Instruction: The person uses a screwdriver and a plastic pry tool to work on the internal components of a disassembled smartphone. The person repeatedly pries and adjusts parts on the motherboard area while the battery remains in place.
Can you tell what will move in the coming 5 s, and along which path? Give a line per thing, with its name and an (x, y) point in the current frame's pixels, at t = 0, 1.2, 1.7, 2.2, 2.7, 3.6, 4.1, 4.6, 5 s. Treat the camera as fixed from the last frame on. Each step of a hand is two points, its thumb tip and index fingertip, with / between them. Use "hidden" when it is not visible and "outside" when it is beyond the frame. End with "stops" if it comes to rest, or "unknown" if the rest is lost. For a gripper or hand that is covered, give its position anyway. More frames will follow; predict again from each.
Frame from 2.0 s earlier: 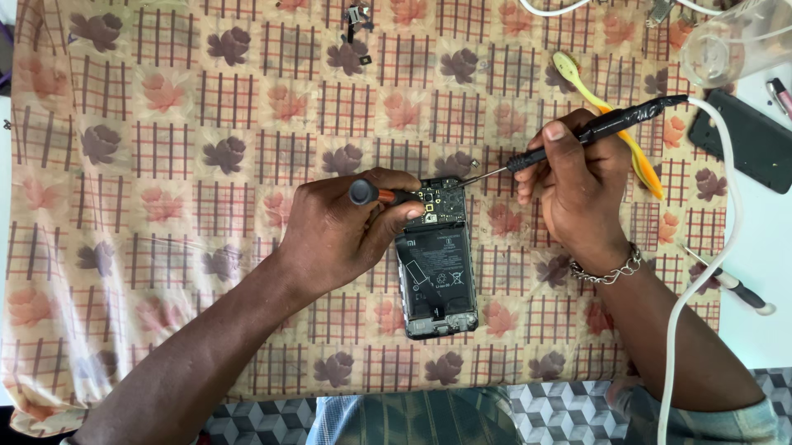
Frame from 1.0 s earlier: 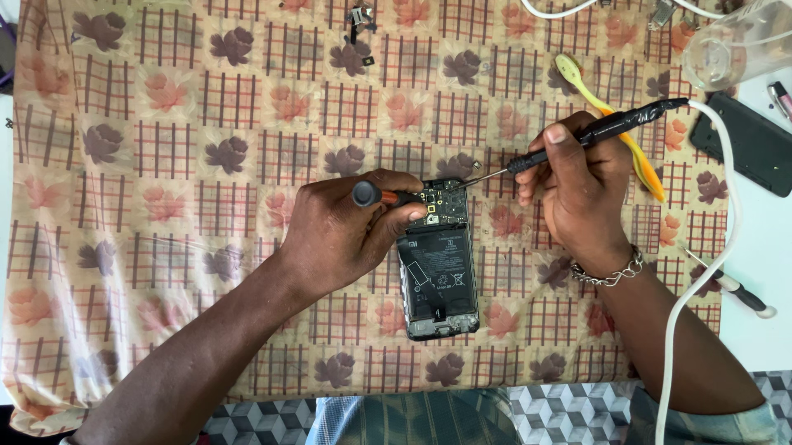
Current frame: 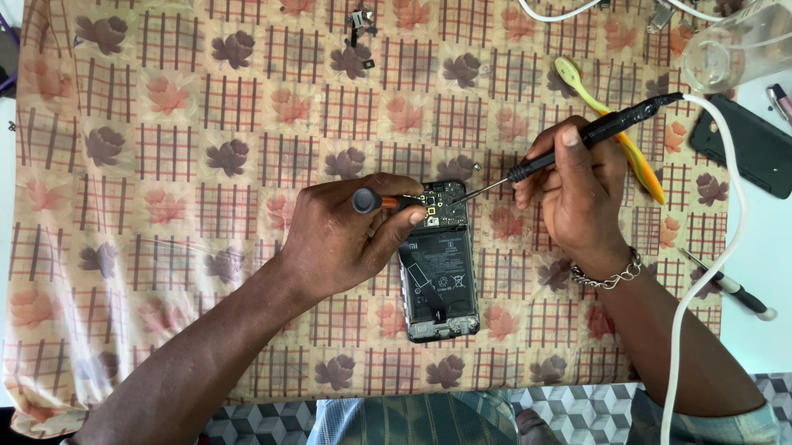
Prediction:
left hand: (418, 214)/(408, 193) (416, 218)/(399, 214) (417, 227)/(411, 223) (418, 228)/(408, 220) (412, 220)/(407, 142) (423, 234)/(398, 139) (423, 222)/(395, 140) (421, 225)/(377, 115) (415, 217)/(356, 113)
right hand: (573, 132)/(541, 158) (567, 132)/(539, 157) (567, 133)/(536, 158) (564, 133)/(536, 158) (564, 132)/(536, 157) (567, 135)/(538, 162) (570, 132)/(541, 160) (573, 131)/(563, 142) (572, 134)/(622, 104)

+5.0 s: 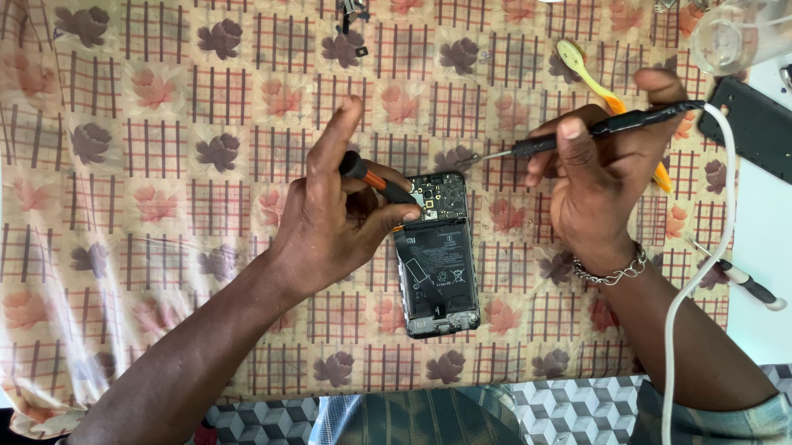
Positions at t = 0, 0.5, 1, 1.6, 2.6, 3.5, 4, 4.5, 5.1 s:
orange and black screwdriver: (379, 183) (388, 186) (392, 180) (398, 180) (393, 179) stops
black soldering iron with white cord: (592, 130) (602, 118) (602, 107) (595, 100) (601, 115) (597, 138) (622, 129) (608, 121) (602, 122)
left hand: (410, 212)/(345, 106) (415, 211)/(383, 141) (411, 205)/(347, 117) (406, 206)/(374, 134) (404, 207)/(384, 140) (401, 208)/(381, 140) (401, 208)/(381, 144) (402, 209)/(381, 142) (403, 211)/(379, 137)
right hand: (572, 123)/(623, 90) (602, 120)/(693, 70) (623, 100)/(652, 58) (603, 101)/(663, 46) (586, 125)/(709, 90) (556, 151)/(702, 137) (580, 146)/(715, 125) (572, 146)/(721, 119) (571, 148)/(708, 113)

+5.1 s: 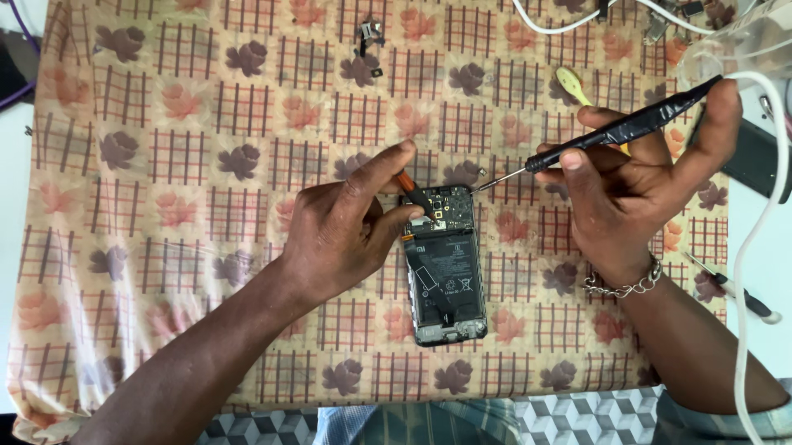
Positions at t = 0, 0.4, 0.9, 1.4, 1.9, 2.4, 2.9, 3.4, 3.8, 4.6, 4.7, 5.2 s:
black soldering iron with white cord: (606, 135) (613, 154) (610, 151) (603, 143) (609, 161) (596, 190) (604, 176) (609, 187) (602, 193) stops
left hand: (420, 217)/(404, 144) (418, 211)/(398, 136) (415, 213)/(396, 139) (414, 213)/(394, 139) (413, 210)/(394, 139) (413, 211)/(392, 138) (415, 211)/(395, 135) (414, 211)/(390, 134) (409, 209)/(385, 137) stops
right hand: (578, 160)/(705, 124) (573, 173)/(719, 148) (568, 171)/(718, 135) (575, 166)/(709, 123) (571, 176)/(715, 164) (545, 179)/(661, 194) (581, 173)/(702, 149) (577, 182)/(688, 173) (570, 187)/(676, 185) (567, 183)/(676, 186) (565, 184)/(672, 184) (567, 181)/(678, 180)

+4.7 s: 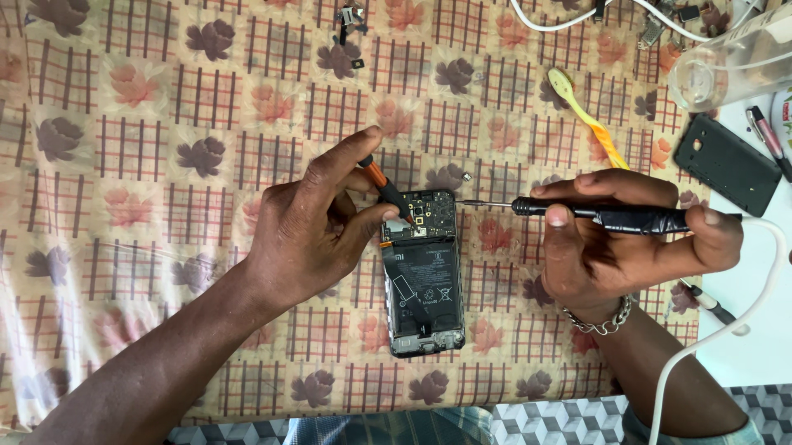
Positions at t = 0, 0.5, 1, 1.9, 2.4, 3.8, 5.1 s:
left hand: (393, 215)/(367, 134) (392, 215)/(366, 134) (392, 214)/(367, 134) (401, 217)/(381, 146) (403, 216)/(382, 150) (380, 198)/(351, 142) (392, 210)/(370, 152)
right hand: (558, 199)/(673, 211) (560, 196)/(679, 207) (559, 197)/(673, 206) (558, 199)/(678, 209) (559, 196)/(679, 206) (547, 236)/(654, 223) (551, 199)/(647, 207)

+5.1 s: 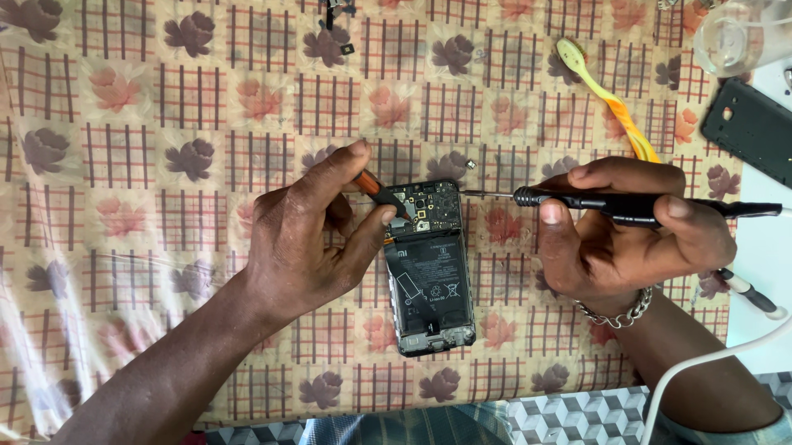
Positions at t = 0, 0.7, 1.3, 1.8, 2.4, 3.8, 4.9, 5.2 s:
orange and black screwdriver: (379, 192) (378, 193) (377, 191) (378, 193) (330, 156) (375, 189) (367, 192) (362, 195)
left hand: (386, 212)/(353, 155) (386, 212)/(356, 154) (387, 210)/(359, 149) (385, 213)/(342, 161) (333, 173)/(259, 92) (385, 204)/(332, 144) (377, 194)/(333, 139) (366, 201)/(324, 147)
right hand: (559, 193)/(666, 206) (554, 193)/(666, 206) (557, 201)/(663, 219) (576, 203)/(683, 202) (581, 210)/(679, 203) (571, 197)/(672, 197) (569, 202)/(674, 212) (580, 199)/(679, 208)

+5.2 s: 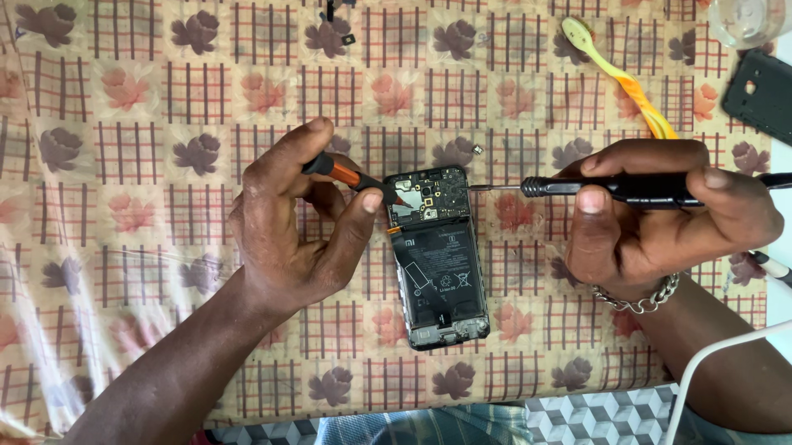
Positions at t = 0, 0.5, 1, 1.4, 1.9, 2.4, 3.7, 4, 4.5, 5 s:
left hand: (364, 186)/(313, 129) (363, 188)/(319, 125) (365, 189)/(318, 130) (371, 193)/(330, 127) (368, 191)/(327, 133) (371, 190)/(331, 132) (376, 191)/(334, 131) stops
right hand: (592, 175)/(698, 174) (593, 177)/(694, 173) (597, 173)/(705, 166) (611, 169)/(730, 143) (597, 176)/(709, 148) (596, 173)/(714, 147) (601, 175)/(716, 146) (603, 175)/(715, 147) (602, 174)/(717, 152) (599, 176)/(710, 155)

